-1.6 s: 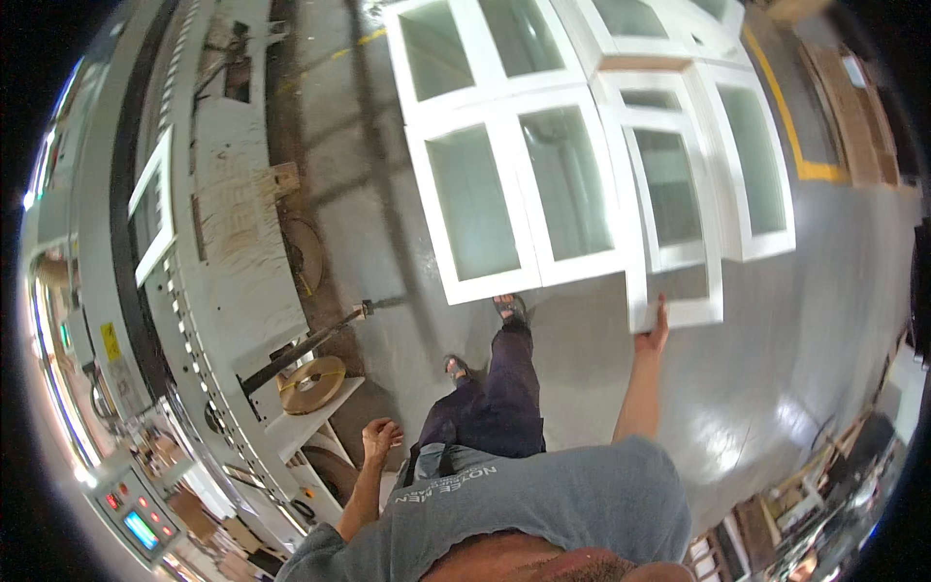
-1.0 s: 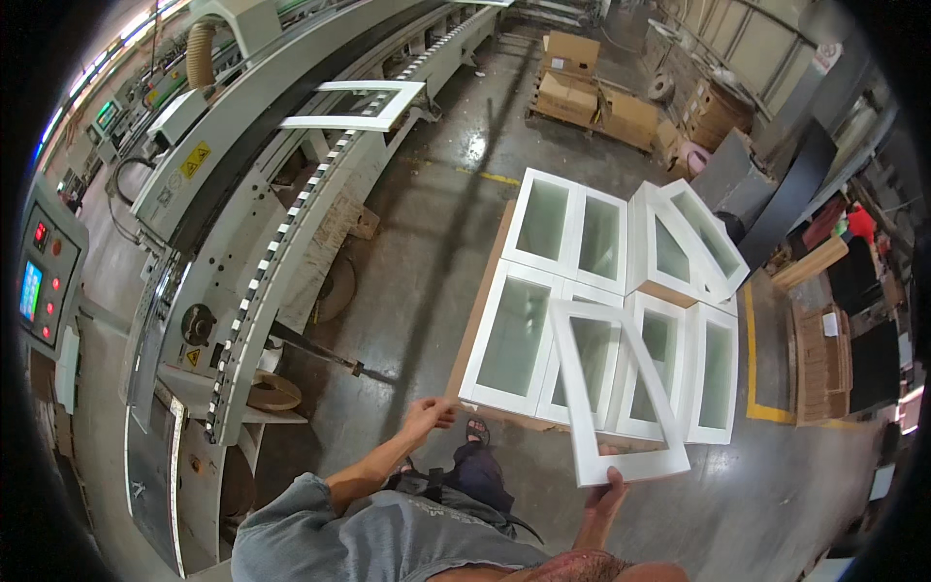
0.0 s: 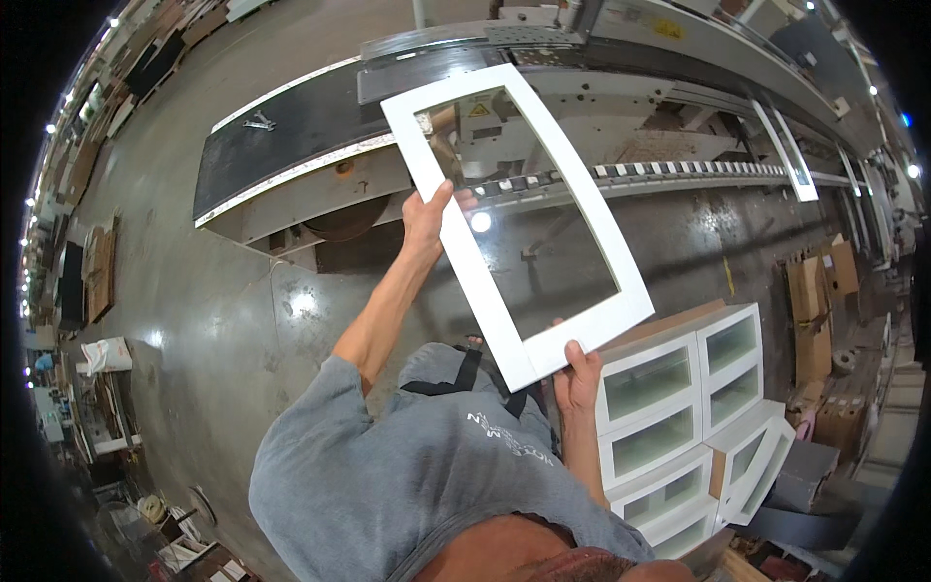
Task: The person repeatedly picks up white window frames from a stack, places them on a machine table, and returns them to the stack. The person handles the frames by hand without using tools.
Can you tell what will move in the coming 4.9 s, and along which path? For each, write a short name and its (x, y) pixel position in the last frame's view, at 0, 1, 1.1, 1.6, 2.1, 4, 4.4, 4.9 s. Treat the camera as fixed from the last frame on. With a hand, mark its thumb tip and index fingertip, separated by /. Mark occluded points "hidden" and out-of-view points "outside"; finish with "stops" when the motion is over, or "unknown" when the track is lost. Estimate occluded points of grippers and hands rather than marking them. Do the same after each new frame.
white glazed window frame: (516, 218) (484, 159) (481, 160) (489, 162) (515, 160) (770, 172) stops
left hand: (451, 185)/(452, 188) (419, 113)/(426, 121) (419, 112)/(425, 121) (425, 112)/(429, 121) (457, 105)/(459, 114) (485, 323)/(476, 317) (506, 333)/(498, 325) (577, 362)/(572, 360)
right hand: (571, 344)/(572, 324) (496, 244)/(492, 241) (495, 243)/(491, 240) (503, 245)/(500, 245) (538, 242)/(540, 235) (612, 511)/(597, 512) (592, 514)/(585, 511) (619, 520)/(619, 517)

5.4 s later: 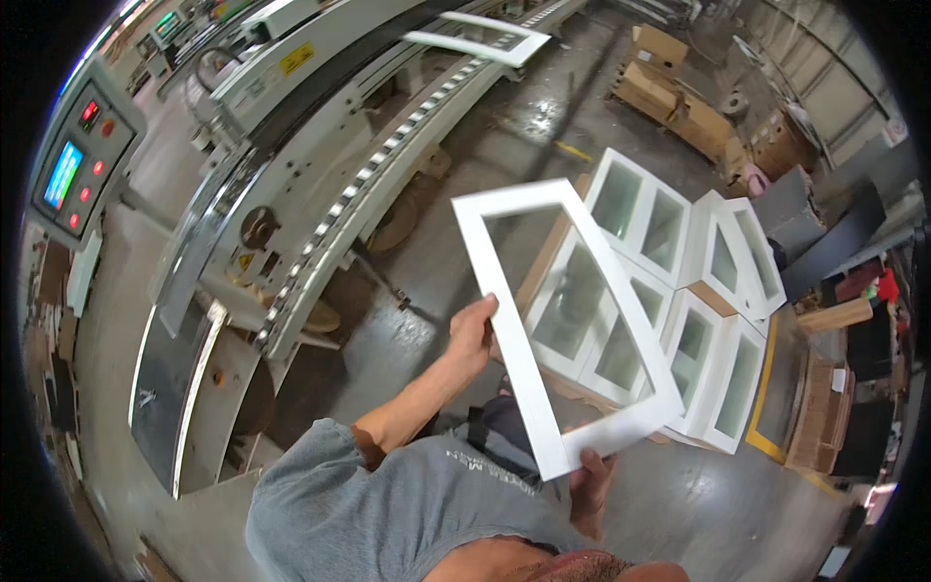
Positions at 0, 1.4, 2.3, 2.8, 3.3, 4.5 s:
white glazed window frame: (564, 323) (157, 324) (162, 284) (241, 206) (340, 48) (340, 48)
left hand: (493, 298)/(502, 307) (213, 311)/(222, 311) (223, 285)/(231, 287) (258, 223)/(266, 228) (295, 198)/(295, 204) (400, 396)/(398, 397)
right hand: (586, 453)/(593, 425) (309, 360)/(311, 353) (320, 328)/(321, 320) (367, 251)/(371, 248) (547, 370)/(540, 372) (648, 443)/(647, 438)

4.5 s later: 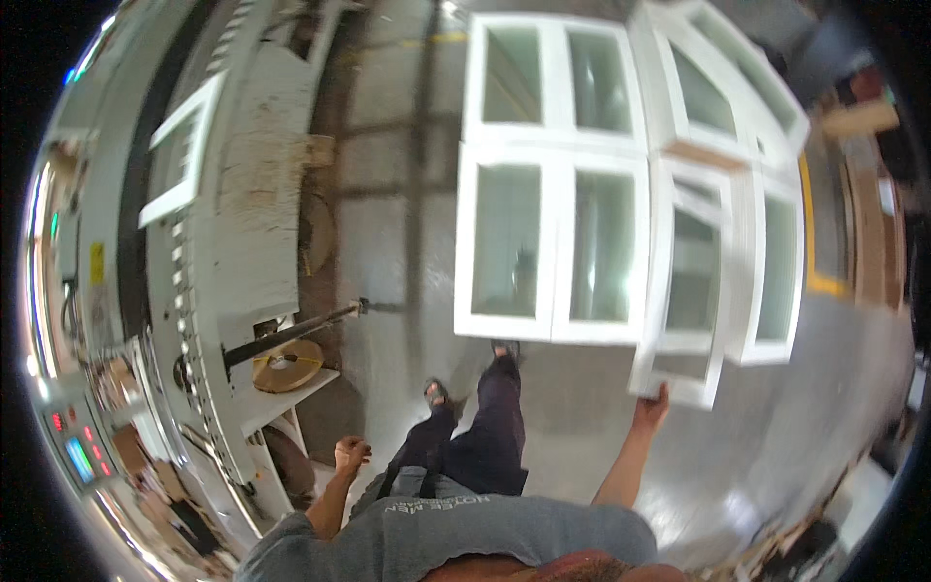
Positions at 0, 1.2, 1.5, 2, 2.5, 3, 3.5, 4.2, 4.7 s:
white glazed window frame: (687, 284) (265, 414) (238, 437) (216, 427) (217, 431) (213, 434) (215, 371) (134, 114) (134, 114)
left hand: (363, 443)/(365, 441) (235, 471)/(242, 463) (221, 475)/(226, 467) (208, 455)/(212, 448) (208, 451)/(213, 443) (204, 445)/(210, 439) (187, 405)/(195, 398) (194, 403)/(195, 400) (354, 467)/(353, 467)
right hand: (666, 386)/(665, 376) (347, 521)/(345, 482) (289, 501)/(284, 477) (258, 480)/(259, 467) (259, 471)/(260, 461) (251, 469)/(252, 460) (235, 413)/(238, 399) (497, 390)/(496, 387) (680, 339)/(670, 346)

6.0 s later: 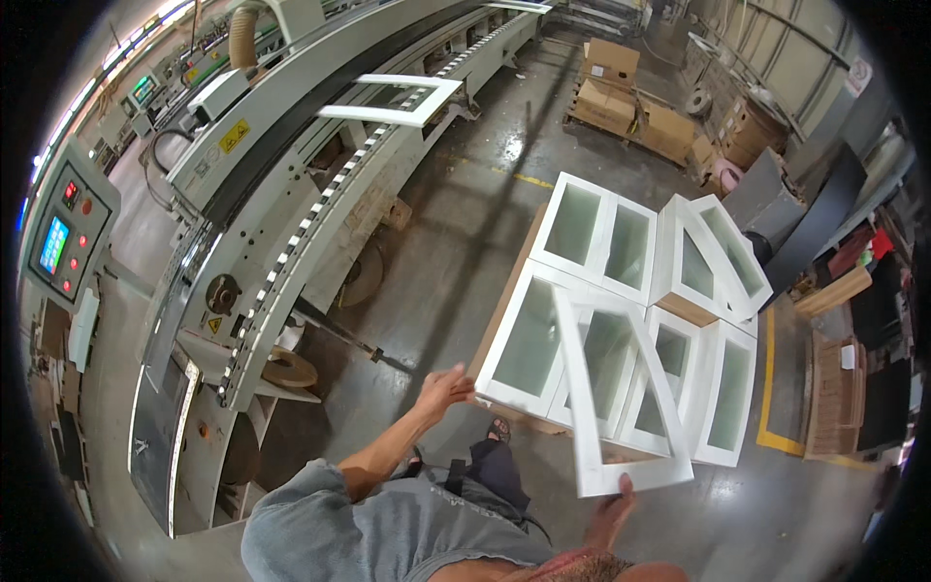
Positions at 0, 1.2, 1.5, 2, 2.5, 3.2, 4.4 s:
white glazed window frame: (618, 386) (223, 366) (216, 359) (212, 367) (215, 361) (248, 309) (336, 184)
left hand: (454, 372)/(460, 378) (194, 383)/(202, 381) (187, 376)/(195, 372) (185, 375)/(194, 374) (187, 371)/(196, 372) (206, 315)/(216, 318) (388, 427)/(385, 421)
right hand: (627, 471)/(627, 458) (263, 425)/(267, 409) (251, 421)/(256, 408) (245, 419)/(246, 413) (251, 415)/(251, 409) (281, 345)/(283, 341) (626, 452)/(615, 459)

